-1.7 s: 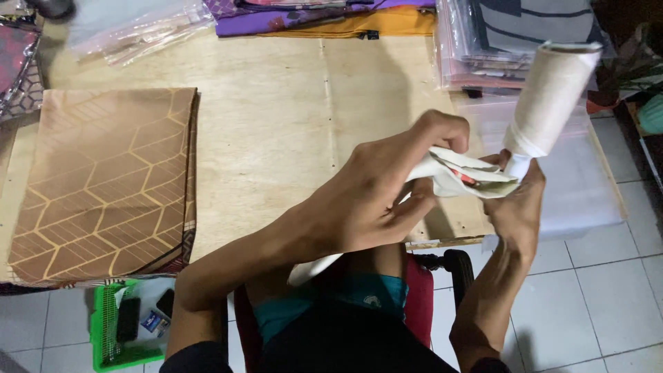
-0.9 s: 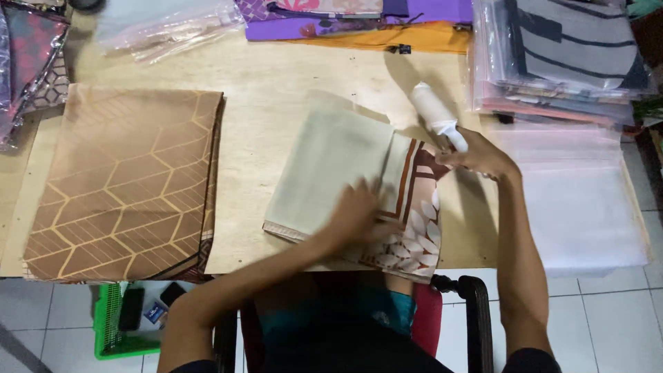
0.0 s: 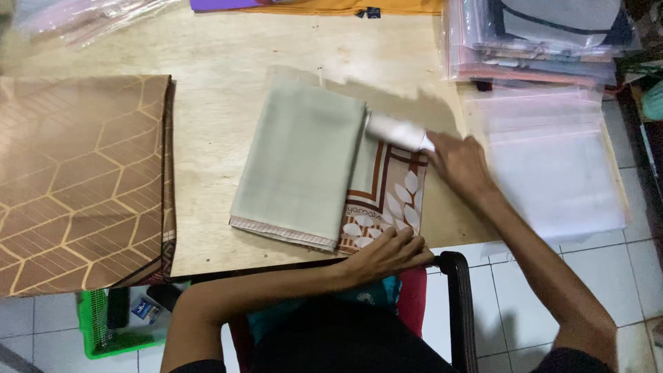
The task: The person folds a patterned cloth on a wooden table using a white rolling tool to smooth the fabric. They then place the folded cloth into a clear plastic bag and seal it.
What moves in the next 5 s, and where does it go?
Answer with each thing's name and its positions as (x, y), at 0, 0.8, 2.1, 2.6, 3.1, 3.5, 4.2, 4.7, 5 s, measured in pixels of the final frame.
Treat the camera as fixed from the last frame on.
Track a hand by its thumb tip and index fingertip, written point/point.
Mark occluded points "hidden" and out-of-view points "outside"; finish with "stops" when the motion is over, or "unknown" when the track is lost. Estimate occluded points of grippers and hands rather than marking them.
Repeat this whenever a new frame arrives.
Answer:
pale green cloth with brown patterned border: (326, 174) (326, 167) (301, 172) (302, 163) (294, 164) (282, 152) (284, 109) stops
white lint roller: (406, 136) (422, 183) (301, 69) (354, 49) (361, 46) stops
left hand: (410, 250)/(423, 252) (412, 253)/(419, 254) (301, 212)/(300, 185) (338, 251)/(351, 224) (320, 215)/(341, 205) (218, 146)/(234, 123) (278, 88)/(268, 58) (283, 91)/(271, 61) (284, 90)/(272, 61)
right hand: (427, 149)/(425, 136) (446, 191)/(442, 177) (323, 95)/(318, 77) (374, 110)/(362, 77) (359, 149)/(328, 127) (365, 105)/(361, 86) (278, 97)/(270, 70) (281, 96)/(275, 71) (288, 95)/(280, 75)

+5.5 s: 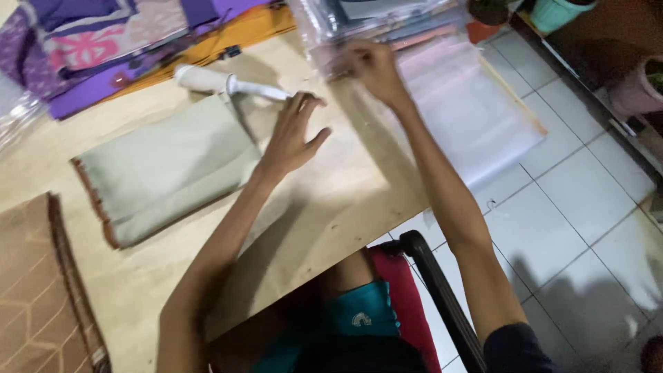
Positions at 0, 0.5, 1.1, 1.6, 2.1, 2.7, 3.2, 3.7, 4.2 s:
pale green cloth with brown patterned border: (166, 169) (166, 169) (166, 169) (166, 169) (166, 169) (166, 169) (166, 169) (171, 160) (261, 165)
clear plastic zip bag: (445, 119) (455, 113) (444, 115) (434, 109) (110, 131) (122, 169) (127, 173) outside outside
left hand: (330, 129)/(326, 107) (389, 96)/(387, 68) (377, 87)/(372, 74) (414, 96)/(410, 80) (194, 159)/(160, 124) (191, 210)/(180, 206) (152, 187)/(156, 194) outside outside
right hand: (345, 53)/(340, 60) (412, 70)/(409, 76) (401, 63)/(408, 85) (430, 67)/(434, 85) (129, 132)/(121, 126) (194, 194)/(194, 198) (186, 219)/(189, 212) (201, 183)/(186, 181) (215, 111)/(224, 119)

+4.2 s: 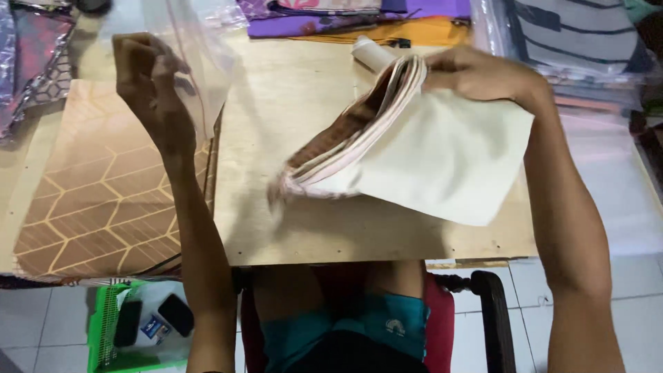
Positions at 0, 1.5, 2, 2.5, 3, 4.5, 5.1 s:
pale green cloth with brown patterned border: (414, 145) (411, 176) (416, 174) (428, 154) (421, 157) (419, 168) (404, 155)
clear plastic zip bag: (192, 62) (284, 94) (284, 94) (284, 94) (284, 94) (279, 93) (283, 107)
left hand: (167, 57)/(166, 68) (387, 132)/(375, 98) (372, 234)/(378, 224) (377, 171)/(381, 170) (386, 132)/(383, 125) (333, 140)/(320, 124) (334, 129)/(335, 130)
right hand: (417, 82)/(410, 93) (458, 128)/(456, 104) (426, 259)/(415, 238) (479, 175)/(471, 170) (428, 168)/(430, 150) (389, 174)/(397, 168) (395, 152)/(392, 144)

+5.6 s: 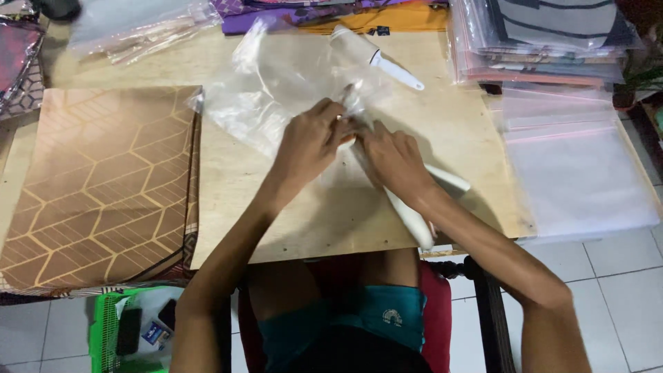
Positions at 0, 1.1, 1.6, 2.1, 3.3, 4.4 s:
pale green cloth with brown patterned border: (392, 171) (356, 133) (332, 119) (325, 118) (318, 123) (333, 160)
clear plastic zip bag: (290, 93) (335, 115) (326, 120) (328, 110) (325, 120) (332, 164)
left hand: (343, 121)/(346, 119) (379, 158)/(401, 134) (359, 180)/(379, 151) (311, 198)/(333, 149) (343, 201)/(349, 160) (345, 192)/(342, 149)
right hand: (369, 141)/(371, 144) (348, 98)/(344, 80) (325, 67)/(308, 48) (323, 106)/(322, 67) (330, 119)/(317, 97) (394, 184)/(396, 166)

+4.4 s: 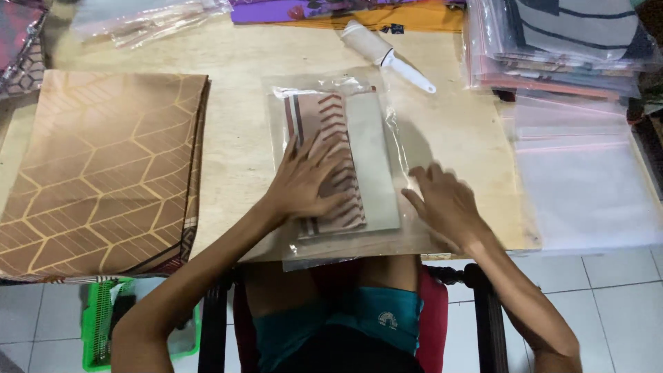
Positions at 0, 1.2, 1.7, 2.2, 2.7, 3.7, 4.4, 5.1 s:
pale green cloth with brown patterned border: (342, 163) (340, 167) (339, 197) (313, 134) (304, 160) (304, 173) (304, 164) (308, 170)
clear plastic zip bag: (342, 168) (342, 173) (339, 200) (324, 137) (312, 158) (317, 167) stops
left hand: (353, 196)/(352, 151) (316, 259)/(330, 249) (298, 224)/(307, 193) (334, 6)/(314, 20) (376, 139)/(380, 106) (361, 224)/(375, 192) (279, 193)/(228, 145) (307, 186)/(284, 139)
right hand: (404, 191)/(406, 172) (367, 255)/(351, 234) (416, 210)/(392, 190) (444, 85)/(426, 82) (372, 176)/(375, 137) (413, 150)/(417, 147) (394, 185)/(396, 177) (430, 148)/(415, 155)

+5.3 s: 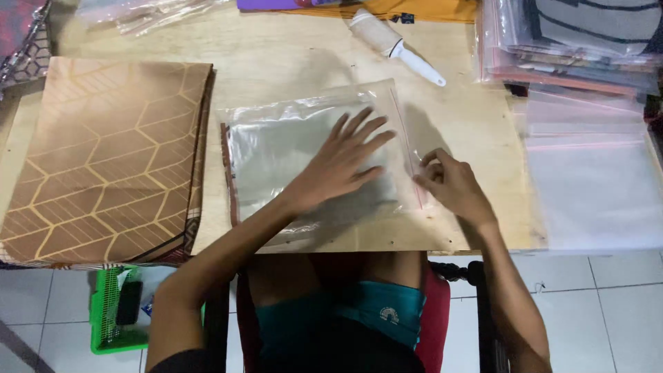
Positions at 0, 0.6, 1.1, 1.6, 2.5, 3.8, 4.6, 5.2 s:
pale green cloth with brown patterned border: (311, 169) (310, 165) (309, 164) (304, 162) (309, 168) (291, 187) (285, 186) (284, 189)
clear plastic zip bag: (321, 166) (321, 162) (318, 159) (314, 161) (318, 167) (301, 191) (296, 195) (295, 197)
left hand: (385, 171)/(394, 136) (410, 170)/(413, 127) (409, 176)/(411, 132) (374, 151)/(368, 111) (400, 147)/(398, 128) (347, 318)/(337, 326) (313, 304)/(308, 298) (310, 299)/(307, 296)
right hand: (416, 184)/(421, 168) (409, 216)/(415, 181) (409, 213)/(417, 196) (358, 183)/(375, 146) (399, 199)/(413, 176) (349, 281)/(348, 273) (333, 289)/(333, 293) (316, 288)/(318, 287)

